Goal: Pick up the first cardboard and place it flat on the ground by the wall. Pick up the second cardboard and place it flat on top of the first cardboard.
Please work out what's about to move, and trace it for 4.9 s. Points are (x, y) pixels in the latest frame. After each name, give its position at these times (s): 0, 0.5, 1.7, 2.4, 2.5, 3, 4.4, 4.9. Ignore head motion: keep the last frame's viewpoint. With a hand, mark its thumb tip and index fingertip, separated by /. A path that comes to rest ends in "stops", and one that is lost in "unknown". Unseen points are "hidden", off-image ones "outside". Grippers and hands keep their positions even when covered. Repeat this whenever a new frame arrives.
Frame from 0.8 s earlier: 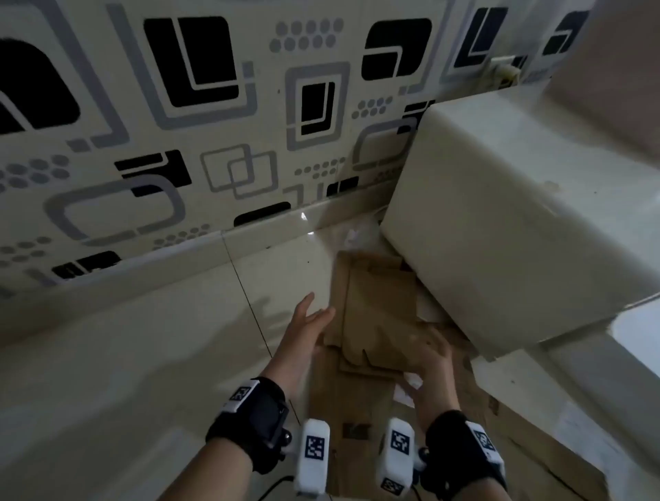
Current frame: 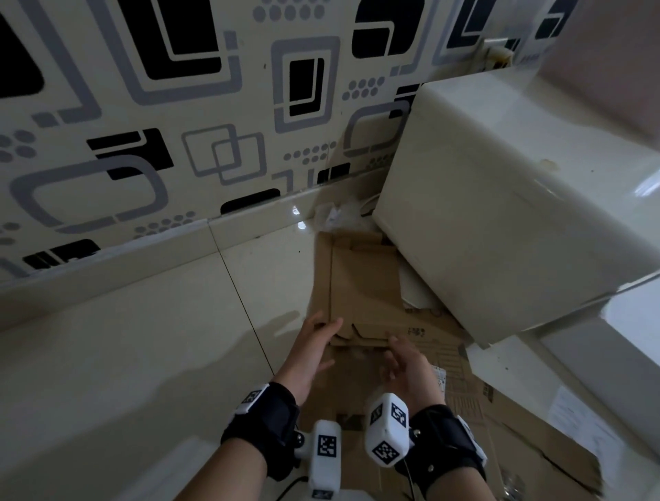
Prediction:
small plain flattened cardboard: (361, 289) (356, 296) (118, 341) (65, 351) (69, 349) (79, 354) stops
flattened cardboard with white shipping label: (376, 382) (376, 382) (376, 382) (376, 382) (376, 382) (376, 382) (374, 387) (329, 354)
left hand: (340, 315)/(323, 307) (335, 325)/(339, 325) (118, 392)/(91, 392) (83, 410)/(58, 386) (85, 412)/(59, 385) (117, 371)/(97, 356) (307, 379)/(304, 374) (263, 350)/(240, 335)
right hand: (384, 344)/(389, 337) (385, 336)/(390, 329) (193, 339)/(198, 326) (144, 373)/(164, 342) (141, 371)/(158, 342) (156, 365)/(177, 325) (440, 377)/(470, 372) (404, 345)/(412, 319)

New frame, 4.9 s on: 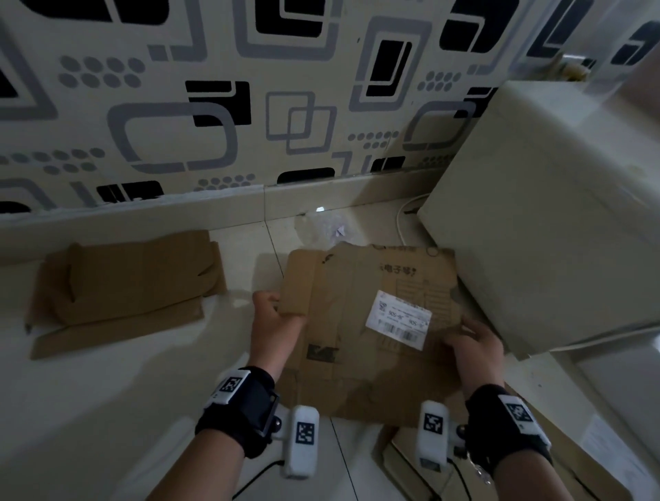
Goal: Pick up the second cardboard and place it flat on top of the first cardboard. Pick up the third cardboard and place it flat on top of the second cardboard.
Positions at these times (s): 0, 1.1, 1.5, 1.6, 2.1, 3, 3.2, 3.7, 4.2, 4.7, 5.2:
flattened cardboard with white shipping label: (371, 331) (130, 316) (134, 311) stops
flattened cardboard with printed QR code: (557, 470) (557, 470) (557, 470) (557, 470) (557, 470) (557, 470) (421, 385) (432, 392) (406, 360) (306, 289) (76, 291)
left hand: (306, 315)/(285, 298) (23, 324)/outside (59, 329)/(22, 305) (58, 325)/(16, 303) (129, 277)/(105, 245) (320, 316)/(316, 291) (346, 338)/(334, 316) (377, 342)/(350, 324) (347, 321)/(326, 292) (221, 278)/(227, 257) (0, 306)/outside
right hand: (446, 337)/(455, 314) (219, 312)/(236, 286) (226, 323)/(228, 284) (225, 322)/(229, 284) (306, 330)/(333, 305) (367, 328)/(390, 310) (415, 342)/(435, 327) (495, 392)/(536, 426) (482, 365)/(495, 374) (398, 289)/(415, 273) (244, 266)/(258, 247)

